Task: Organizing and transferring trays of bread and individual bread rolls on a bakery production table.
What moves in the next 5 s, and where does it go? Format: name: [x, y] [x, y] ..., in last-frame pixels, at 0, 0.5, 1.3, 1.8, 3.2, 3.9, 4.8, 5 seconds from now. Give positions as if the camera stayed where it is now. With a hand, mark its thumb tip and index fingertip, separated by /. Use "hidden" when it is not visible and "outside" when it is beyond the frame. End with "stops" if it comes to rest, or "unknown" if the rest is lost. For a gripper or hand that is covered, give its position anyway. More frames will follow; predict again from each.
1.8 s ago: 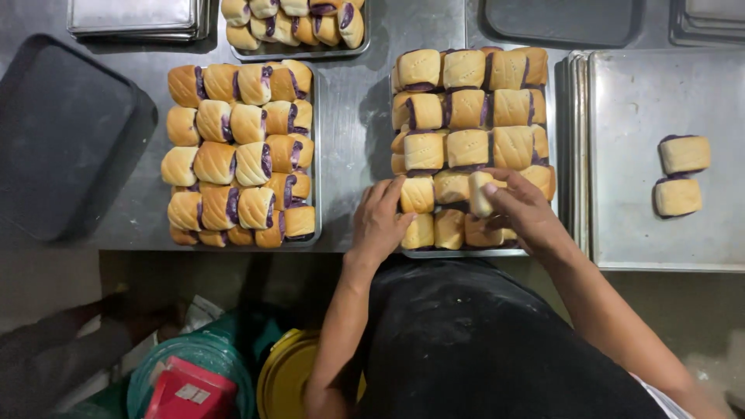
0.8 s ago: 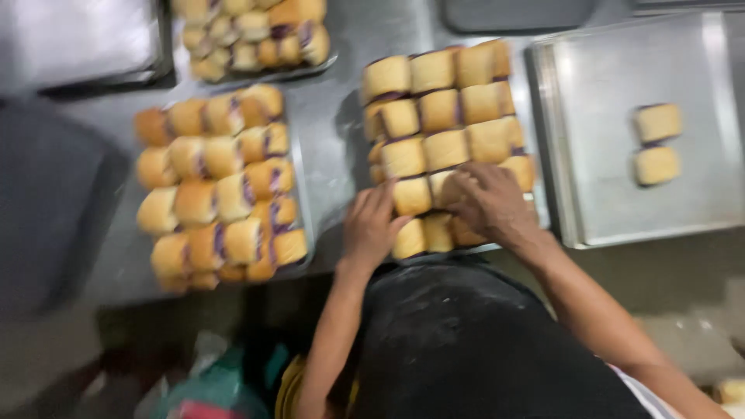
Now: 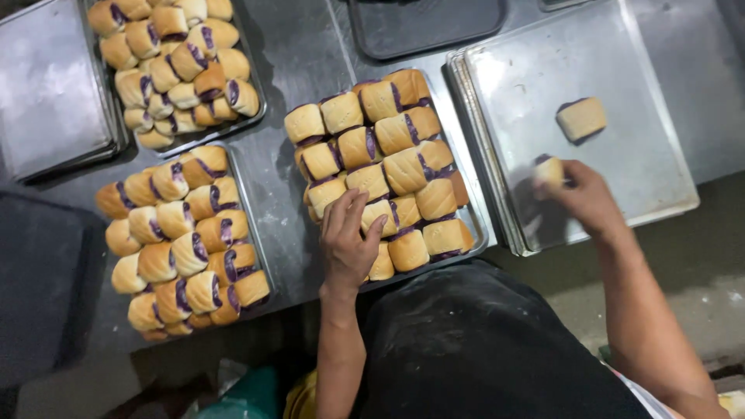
pale bread roll with purple filling: [548, 173] [417, 208] [426, 208] [426, 208] [426, 208] [426, 208] hidden hidden
pale bread roll with purple filling: [581, 120] [581, 120] [519, 152] [518, 150] [343, 273] [358, 272] hidden hidden
left hand: [382, 220]/[367, 195] [384, 241]/[373, 209] [345, 260]/[331, 248] [338, 268]/[326, 258] [348, 295]/[326, 266] [331, 265]/[313, 238] [668, 298]/[684, 278] outside
right hand: [537, 184]/[549, 171] [428, 226]/[421, 190] [537, 137]/[577, 105] [505, 160]/[531, 128] [367, 289]/[353, 264] [427, 283]/[429, 257] [676, 364]/[689, 352] [714, 384]/[726, 371]

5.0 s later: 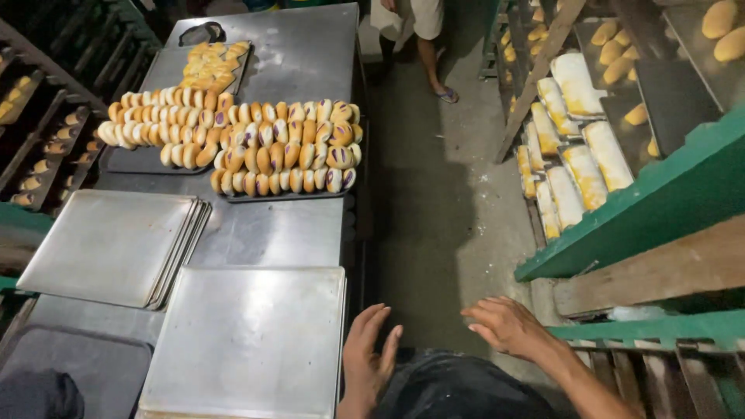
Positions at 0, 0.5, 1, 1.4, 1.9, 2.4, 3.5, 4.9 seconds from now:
flat metal baking sheet: hidden hidden hidden hidden hidden hidden [584, 4] outside
left hand: [395, 328]/[383, 310] [403, 226]/[396, 211] [372, 122]/[367, 112] [411, 80]/[408, 72] [434, 33]/[430, 29] [466, 28]/[468, 25] outside outside
right hand: [471, 330]/[464, 313] [469, 267]/[463, 256] [442, 175]/[439, 169] [454, 128]/[452, 127] [478, 75]/[475, 71] [495, 61]/[495, 60] [539, 13]/[559, 6] [532, 22]/[522, 27]

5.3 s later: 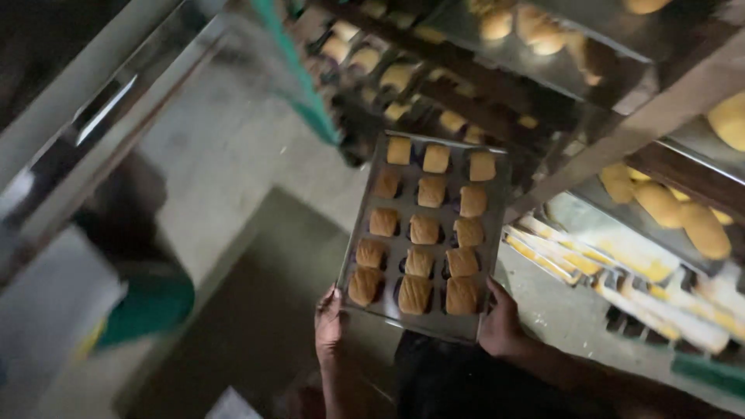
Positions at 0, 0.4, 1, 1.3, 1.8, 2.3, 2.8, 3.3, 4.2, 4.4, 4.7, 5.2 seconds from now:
flat metal baking sheet: [426, 236] [409, 288] outside outside outside outside outside stops
golden bread roll with purple filling: [461, 296] [461, 296] [461, 296] [461, 296] [461, 296] [461, 296] [461, 296] outside outside outside outside outside
left hand: [340, 287]/[342, 279] outside/[395, 400] outside outside outside outside outside unknown
right hand: [486, 278]/[466, 278] [497, 276]/[482, 278] [495, 336]/[484, 339] outside outside outside outside outside outside outside outside outside

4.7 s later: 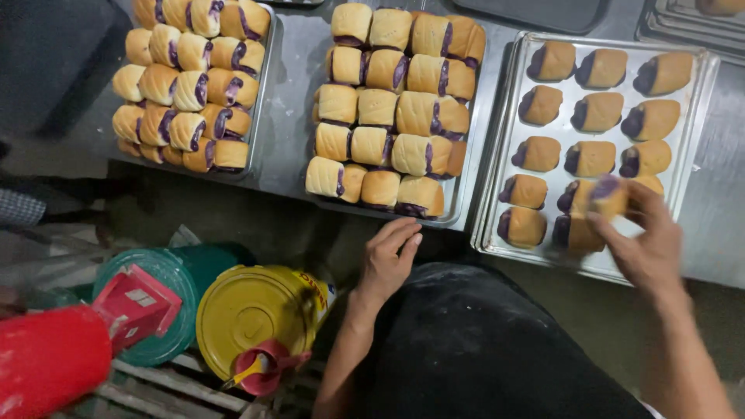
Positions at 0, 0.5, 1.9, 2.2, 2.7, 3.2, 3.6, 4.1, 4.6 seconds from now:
golden bread roll with purple filling: [608, 198] [387, 196] [367, 180] stops
golden bread roll with purple filling: [523, 227] [523, 227] [524, 228] [521, 227] [487, 213] [404, 192] [409, 187] stops
left hand: [417, 237]/[417, 227] [329, 251]/[327, 242] [363, 204]/[356, 180] [357, 203]/[349, 183] [325, 218]/[318, 207] [297, 233]/[291, 223] [303, 199]/[302, 188] [325, 185]/[330, 182] [325, 186]/[326, 185]
right hand: [587, 220]/[617, 190] [390, 220]/[383, 183] [509, 245]/[533, 215] [511, 249]/[527, 215] [489, 228]/[488, 194] [408, 221]/[392, 192] [454, 191]/[462, 173] [473, 181]/[468, 204] [477, 170]/[469, 183]

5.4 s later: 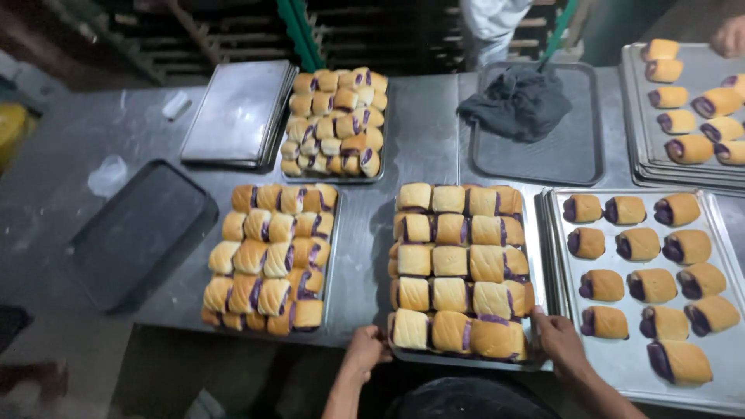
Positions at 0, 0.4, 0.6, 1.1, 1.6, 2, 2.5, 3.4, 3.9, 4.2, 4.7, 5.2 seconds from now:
metal tray piled with rolls: [463, 274] [463, 276] [464, 275] [460, 271] [464, 276] [411, 241] [229, 171] [204, 136] [206, 126] stops
left hand: [389, 339]/[393, 338] [389, 344]/[394, 338] [393, 343]/[394, 334] [396, 344]/[398, 320] [406, 356]/[408, 332] [359, 338]/[363, 313] [192, 265]/[195, 244] [190, 202]/[190, 192] [179, 202]/[175, 191] [165, 249]/[174, 238] [279, 315]/[277, 303] [385, 324]/[378, 293]
right hand: [536, 307]/[529, 330] [554, 300]/[538, 320] [554, 301]/[532, 316] [560, 289]/[546, 311] [582, 280]/[563, 308] [533, 228]/[516, 260] [335, 152]/[331, 169] [258, 110]/[273, 133] [253, 121]/[269, 132] [279, 163]/[287, 164] [406, 293]/[405, 293] [471, 364]/[468, 362]

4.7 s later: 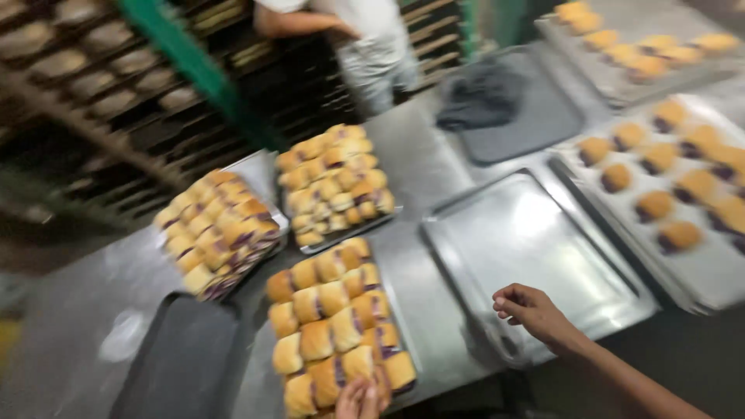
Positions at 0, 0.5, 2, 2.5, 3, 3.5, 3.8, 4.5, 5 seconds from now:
golden bread roll with purple filling: [594, 150] [594, 150] [594, 150] [587, 154] [560, 151] [448, 227] [440, 230] [443, 230] [447, 228]
shiny rimmed steel tray: [538, 265] [538, 265] [521, 273] [531, 267] stops
left hand: [370, 392]/[360, 380] [490, 343]/[463, 315] [489, 348]/[461, 319] [493, 357]/[472, 336] [488, 371]/[465, 357] [458, 372]/[440, 361] [470, 360]/[455, 349] [493, 345]/[469, 326] [494, 345]/[470, 325]
right hand: [498, 298]/[495, 300] [606, 337]/[598, 338] [650, 189]/[646, 170] [597, 164]/[585, 149] [554, 161]/[565, 151] [446, 230]/[458, 223] [434, 233]/[454, 221] [469, 228]/[474, 210] [448, 236]/[447, 216]

